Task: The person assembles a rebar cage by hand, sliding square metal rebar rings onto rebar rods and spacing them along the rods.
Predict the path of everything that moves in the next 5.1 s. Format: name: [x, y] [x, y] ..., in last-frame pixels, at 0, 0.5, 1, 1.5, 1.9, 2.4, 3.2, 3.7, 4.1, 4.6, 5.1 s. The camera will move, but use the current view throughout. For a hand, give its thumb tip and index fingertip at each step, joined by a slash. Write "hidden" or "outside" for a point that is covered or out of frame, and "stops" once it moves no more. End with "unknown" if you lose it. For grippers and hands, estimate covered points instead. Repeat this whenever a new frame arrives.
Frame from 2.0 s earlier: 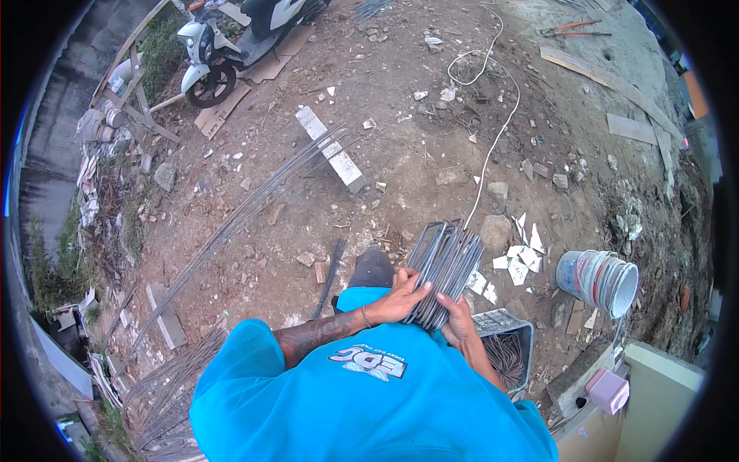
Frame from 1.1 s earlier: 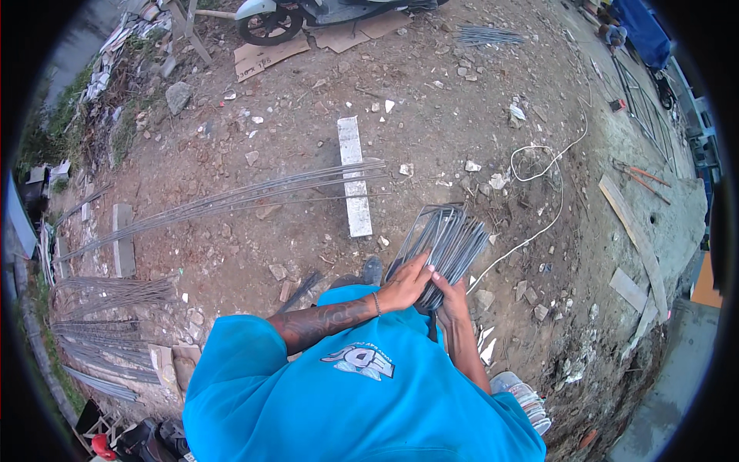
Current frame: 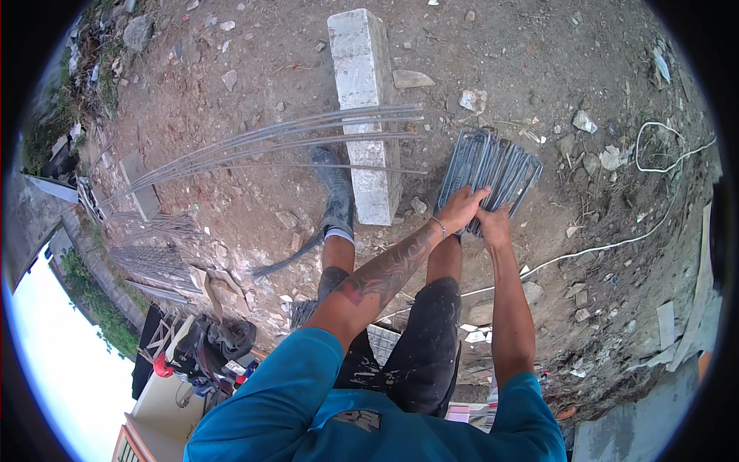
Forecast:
bunch of square rebar rings: [490, 173] [476, 168] [470, 162] [483, 158] [463, 147] [442, 134] [411, 148] [383, 155] [388, 157] [376, 148] [374, 143]
bundle of long rebar rods: [248, 144] [248, 144] [248, 144] [248, 144] [292, 128] [268, 130] [223, 150] [234, 155] [241, 161] [241, 163] [246, 165]
left hand: [487, 187]/[476, 201] [457, 192]/[457, 184] [360, 147]/[350, 132] [337, 158]/[325, 157] [295, 165]/[311, 135] [281, 150]/[298, 120] [271, 162]/[291, 136] [271, 166]/[290, 141] [270, 172]/[287, 148] [262, 172]/[278, 149] [264, 172]/[277, 150]
right hand: [471, 205]/[482, 186] [458, 192]/[474, 181] [450, 187]/[471, 176] [463, 186]/[478, 171] [443, 175]/[457, 166] [423, 164]/[434, 153] [392, 182]/[404, 171] [371, 186]/[385, 171] [380, 161]/[401, 175] [383, 173]/[404, 178] [389, 167]/[405, 165]

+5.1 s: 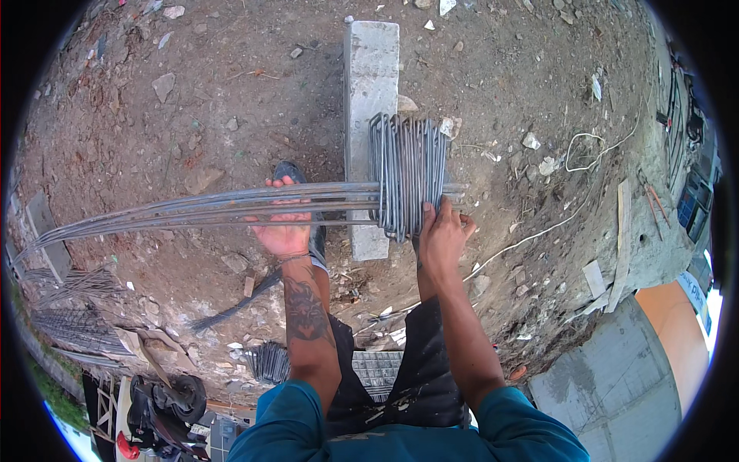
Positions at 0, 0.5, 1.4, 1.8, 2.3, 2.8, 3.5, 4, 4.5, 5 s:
bunch of square rebar rings: [409, 176] [323, 158] [322, 158] [319, 158] [319, 152] [304, 166] [281, 171] [283, 173] [283, 161] [280, 155]
bundle of long rebar rods: [225, 206] [162, 213] [191, 201] [178, 194] stops
left hand: [247, 213]/[267, 181] [243, 210]/[278, 173] [306, 179]/[303, 183] [315, 185]/[308, 200] [319, 185]/[309, 193] [305, 212]/[300, 217] [273, 208]/[265, 210] [246, 172]/[220, 170] [246, 167]/[226, 174] [267, 155]/[243, 148]
right hand: [436, 203]/[444, 199] [341, 208]/[358, 193] [330, 201]/[335, 189] [329, 200]/[334, 190] [333, 188]/[345, 178] [314, 189]/[328, 179] [312, 183]/[318, 183] [318, 188]/[323, 182] [315, 185]/[318, 178] [306, 173]/[326, 155]

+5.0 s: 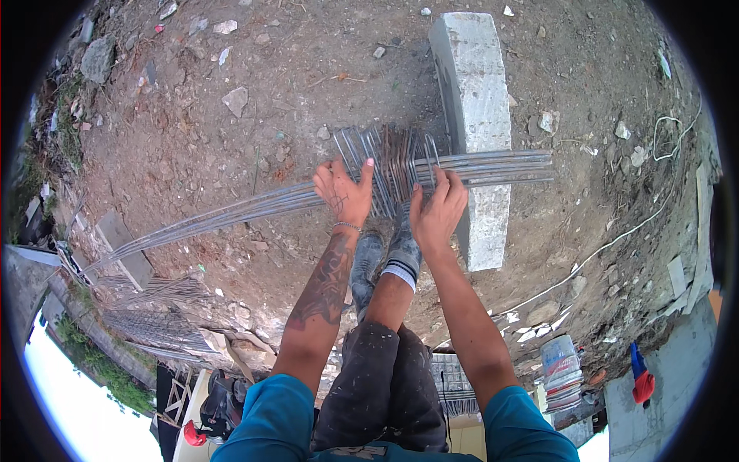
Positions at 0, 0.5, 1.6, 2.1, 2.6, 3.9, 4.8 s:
bunch of square rebar rings: [387, 165] [392, 162] [394, 173] [391, 163] [392, 139] [352, 171] [341, 178]
small bunch of square rebar rings: hidden hidden hidden hidden [353, 175] [336, 184] [326, 182]
left hand: [371, 165]/[341, 159] [380, 147]/[358, 151] [375, 148]/[363, 163] [373, 141]/[375, 151] [350, 145]/[354, 154] [346, 166]/[337, 156] [336, 151]/[331, 158]
right hand: [419, 184]/[440, 165] [396, 168]/[408, 160] [379, 149]/[389, 152] [384, 148]/[388, 152] [375, 170]/[405, 148] [351, 178]/[381, 167] [344, 194]/[356, 173]

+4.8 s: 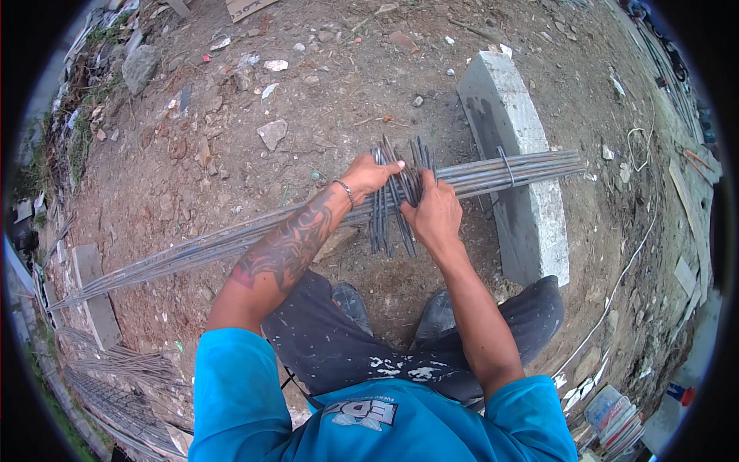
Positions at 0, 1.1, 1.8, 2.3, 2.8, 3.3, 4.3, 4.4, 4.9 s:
bunch of square rebar rings: [404, 191] [413, 187] [414, 196] [415, 194] [412, 195] [419, 192] stops
small bunch of square rebar rings: [380, 206] [386, 208] [385, 207] [375, 203] [356, 207] [340, 207] [315, 204] [314, 207] [300, 200]
left hand: [399, 162]/[387, 178] [395, 175]/[390, 172] [377, 152]/[376, 163] [372, 147]/[374, 156] [353, 150]/[352, 162] [348, 149]/[347, 164] [307, 153]/[300, 148] [314, 153]/[304, 150] [306, 144]/[304, 165]
right hand: [411, 204]/[427, 174] [410, 208]/[426, 182] [415, 171]/[426, 166] [376, 169]/[403, 156] [396, 177]/[410, 169] [383, 219]/[399, 205] [400, 205]/[416, 209] [394, 206]/[415, 209] [410, 194]/[425, 205]

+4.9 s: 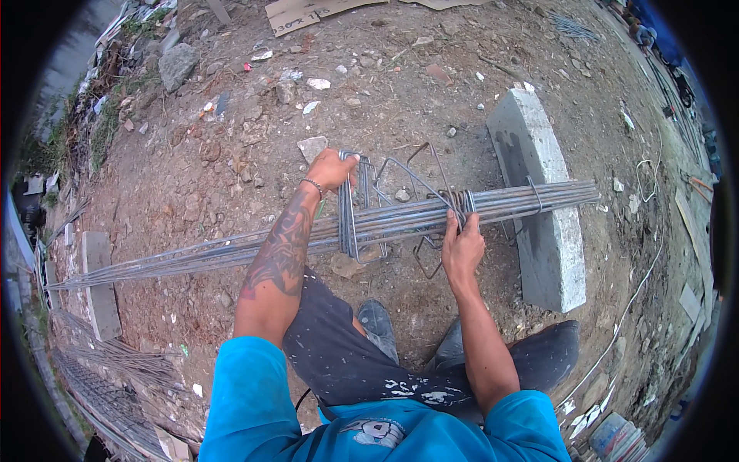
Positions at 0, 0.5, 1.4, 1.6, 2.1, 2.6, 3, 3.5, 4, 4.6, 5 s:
bundle of long rebar rods: [254, 246] [254, 246] [254, 246] [254, 246] [254, 246] [254, 246] [254, 246] [254, 246] [254, 246] [254, 246] [315, 226]
small bunch of square rebar rings: [348, 210] [343, 212] [342, 213] [330, 224] [331, 224] [329, 220] [329, 220] [328, 226] [330, 217] [328, 232] [326, 235]
square rebar ring: hidden hidden [399, 176] [406, 178] [398, 200] [394, 201] [385, 196] [388, 224] stops
square rebar ring: hidden hidden hidden hidden hidden hidden [418, 217] [424, 202] [425, 212] stops
left hand: [357, 159]/[351, 179] [352, 156]/[349, 174] [340, 158]/[336, 177] [342, 167]/[337, 184] [319, 179]/[312, 187] [393, 178]/[382, 185] [388, 180]/[375, 186] [344, 192]/[318, 171] [344, 231]/[322, 208] [324, 221]/[313, 208] [380, 210]/[369, 208]
right hand: [452, 213]/[463, 224] [452, 218]/[461, 205] [412, 157]/[411, 149] [409, 166]/[413, 162] [400, 179]/[400, 177] [399, 202]/[407, 195] [433, 212]/[437, 205] [425, 250]/[433, 239] [428, 259]/[437, 247] [501, 215]/[502, 220] [501, 212]/[495, 215]

